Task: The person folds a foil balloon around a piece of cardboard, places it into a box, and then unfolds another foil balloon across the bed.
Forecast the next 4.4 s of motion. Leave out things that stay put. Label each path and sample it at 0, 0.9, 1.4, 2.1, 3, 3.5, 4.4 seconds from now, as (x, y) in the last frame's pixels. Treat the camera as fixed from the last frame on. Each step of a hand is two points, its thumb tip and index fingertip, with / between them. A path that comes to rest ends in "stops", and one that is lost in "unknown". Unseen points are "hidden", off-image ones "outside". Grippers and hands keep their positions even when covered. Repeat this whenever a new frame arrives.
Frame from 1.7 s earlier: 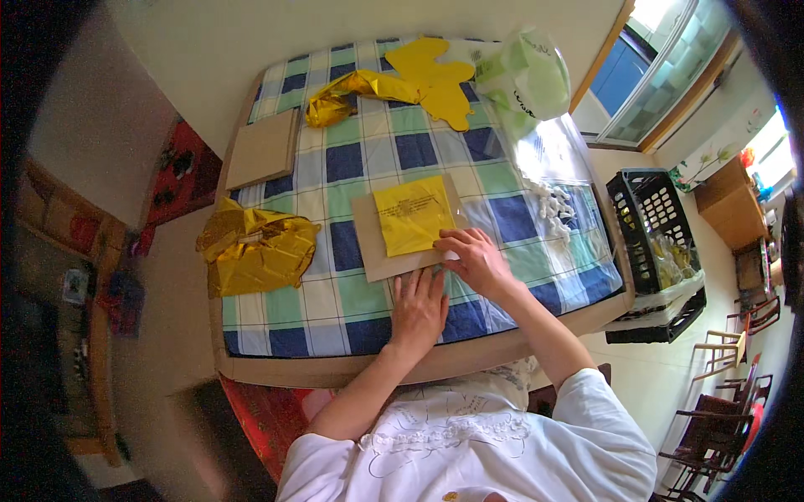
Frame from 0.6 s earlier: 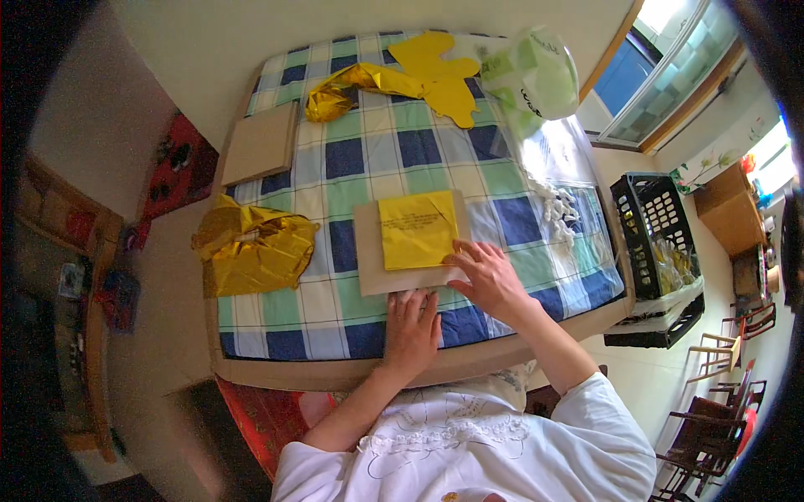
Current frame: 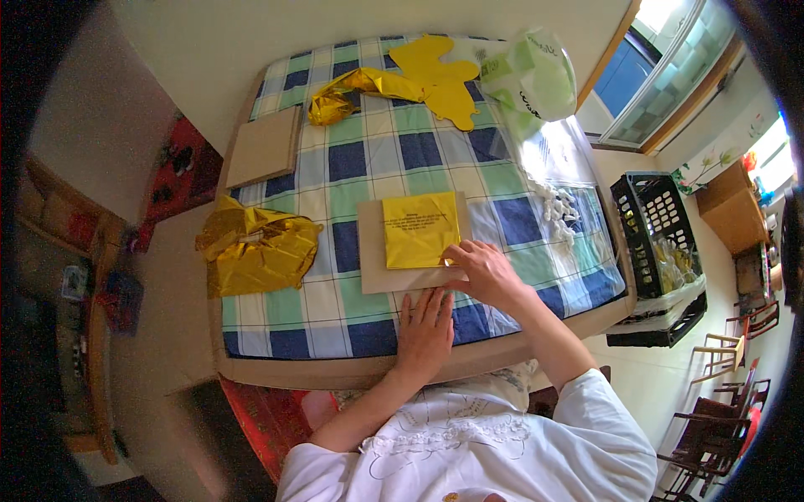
left hand: (449, 324)/(448, 296) (449, 320)/(447, 297) (445, 326)/(444, 305) (473, 282)/(473, 274) (473, 288)/(471, 284) (478, 298)/(473, 293) (475, 295)/(471, 291)
right hand: (449, 281)/(449, 259) (462, 246)/(464, 239) (462, 243)/(465, 240) (478, 256)/(474, 264) stops

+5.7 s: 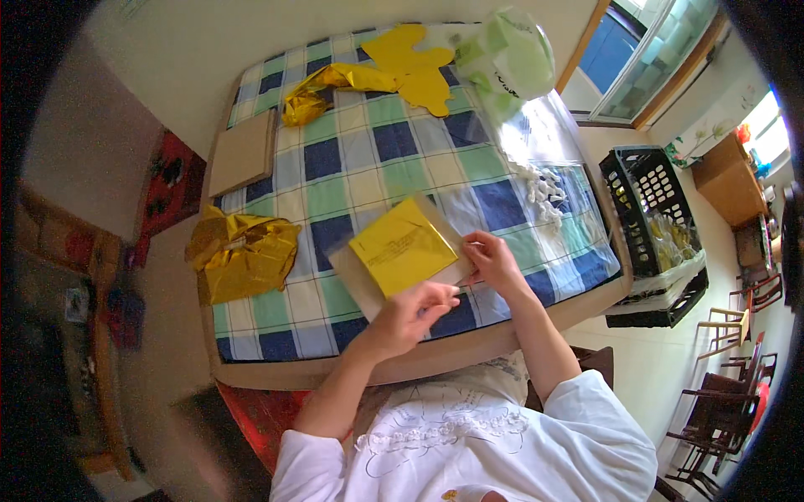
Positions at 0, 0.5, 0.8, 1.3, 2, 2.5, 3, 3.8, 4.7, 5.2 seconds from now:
folded gold balloon on cardboard in clear bag: (400, 252) (409, 235) (412, 235) (406, 238) (408, 239) (407, 239) (411, 243) (405, 236) (392, 233) (391, 233)
left hand: (448, 310)/(443, 307) (138, 308)/(141, 298) (202, 297)/(199, 302) (388, 312)/(387, 279) (383, 315)/(379, 304) (431, 336)/(431, 310) (452, 335)/(450, 307) (448, 331)/(439, 298) (449, 319)/(437, 290) (440, 321)/(428, 290)
right hand: (464, 246)/(461, 247) (471, 246)/(468, 244) (480, 251)/(483, 224) (474, 271)/(466, 255) (472, 281)/(474, 272) (441, 280)/(440, 271) (449, 280)/(454, 273) (444, 284)/(445, 276) (435, 276)/(430, 263) (431, 278)/(428, 267)

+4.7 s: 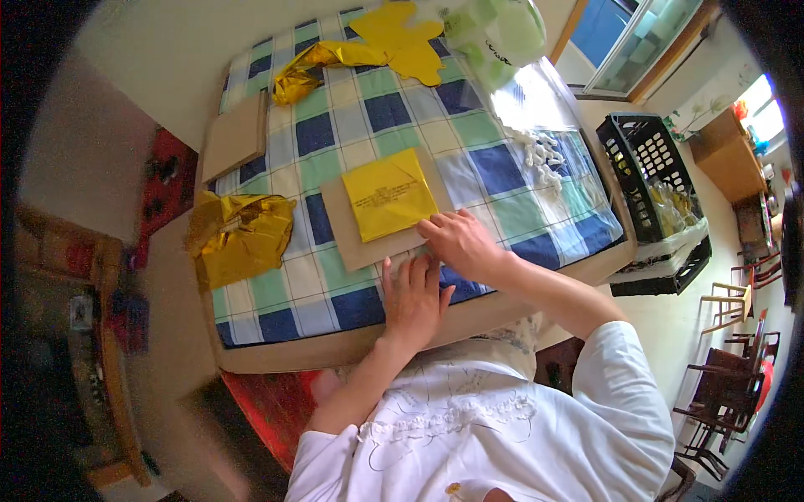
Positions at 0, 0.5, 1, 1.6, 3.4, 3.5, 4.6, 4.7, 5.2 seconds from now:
folded gold balloon on cardboard in clear bag: (384, 205) (384, 205) (383, 205) (392, 212) (395, 209) (394, 208) (405, 206) stops
left hand: (449, 288)/(435, 259) (439, 291)/(425, 261) (440, 295)/(427, 261) (443, 298)/(433, 264) (441, 288)/(430, 260) (441, 289)/(430, 260) (421, 268)/(419, 252) (411, 271)/(410, 259) (379, 257)/(376, 255)
right hand: (432, 245)/(426, 232) (427, 248)/(423, 237) (422, 243)/(421, 233) (401, 163)/(402, 158) (389, 221)/(384, 190) (389, 219)/(384, 190) (450, 260)/(446, 244) (451, 260)/(448, 247) (453, 244)/(455, 238)

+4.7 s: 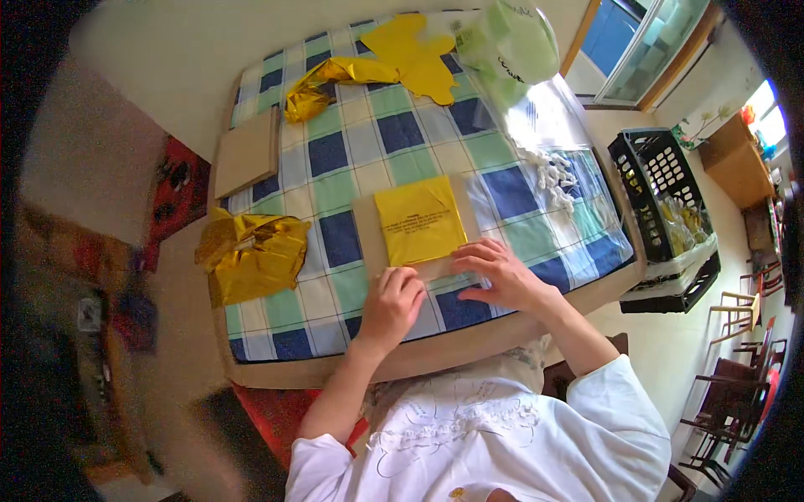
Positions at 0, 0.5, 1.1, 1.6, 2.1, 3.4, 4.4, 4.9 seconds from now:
folded gold balloon on cardboard in clear bag: (416, 230) (417, 231) (416, 228) (416, 228) (417, 225) (254, 455) (285, 468) (282, 470)
left hand: (423, 293)/(423, 282) (392, 279)/(389, 277) (366, 276)/(368, 255) (413, 300)/(419, 271) (364, 246)/(359, 234) (215, 456)/(221, 461) (239, 468)/(243, 476) (275, 468)/(272, 463)
right hand: (463, 283)/(461, 271) (465, 267)/(468, 261) (490, 245)/(481, 234) (458, 284)/(442, 265) (486, 273)/(480, 247) (507, 248)/(496, 230) (505, 248)/(494, 231) (506, 252)/(492, 235)

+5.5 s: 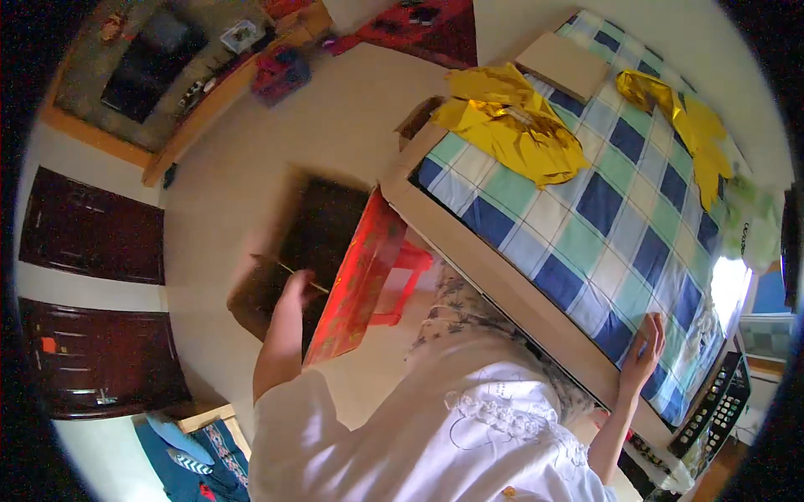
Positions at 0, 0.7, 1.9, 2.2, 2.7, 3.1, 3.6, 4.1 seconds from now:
folded gold balloon on cardboard in clear bag: (291, 271) (307, 276) (313, 280) (303, 274) stops
left hand: (307, 274)/(311, 273) (317, 283)/(313, 277) (317, 268)/(320, 271) (313, 275)/(311, 264) (323, 274)/(325, 268) (296, 264)/(281, 258) (325, 265)/(302, 253) (298, 273)/(287, 265)

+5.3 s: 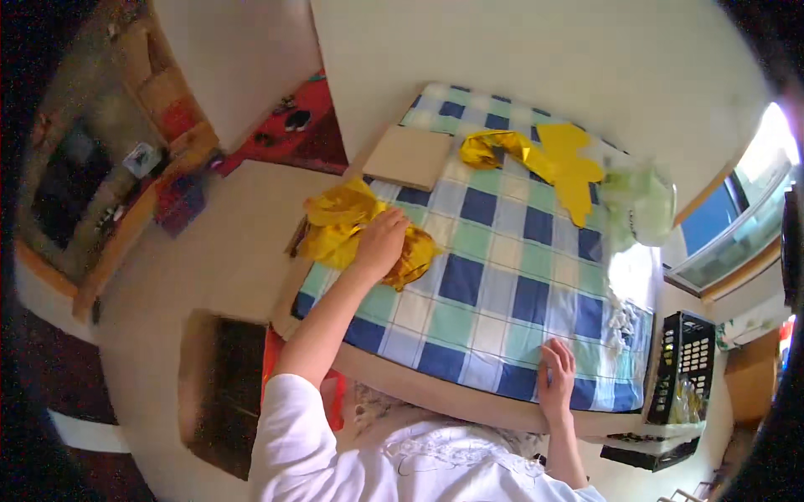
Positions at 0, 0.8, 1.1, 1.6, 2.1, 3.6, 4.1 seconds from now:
large crumpled gold foil balloon: (364, 233) (392, 254) (397, 256) (389, 250) (299, 191) (355, 229) (438, 282)
left hand: (404, 233)/(405, 220) (445, 325)/(449, 300) (436, 313)/(435, 301) (406, 252)/(404, 261) (162, 145)/(167, 140) (280, 150)/(277, 156) (497, 390)/(501, 381)
right hand: (546, 368)/(544, 351) (457, 255)/(460, 250) (464, 249)/(466, 247) (456, 296)/(447, 276) (403, 266)/(393, 250) (430, 268)/(420, 253) (545, 278)/(527, 271)

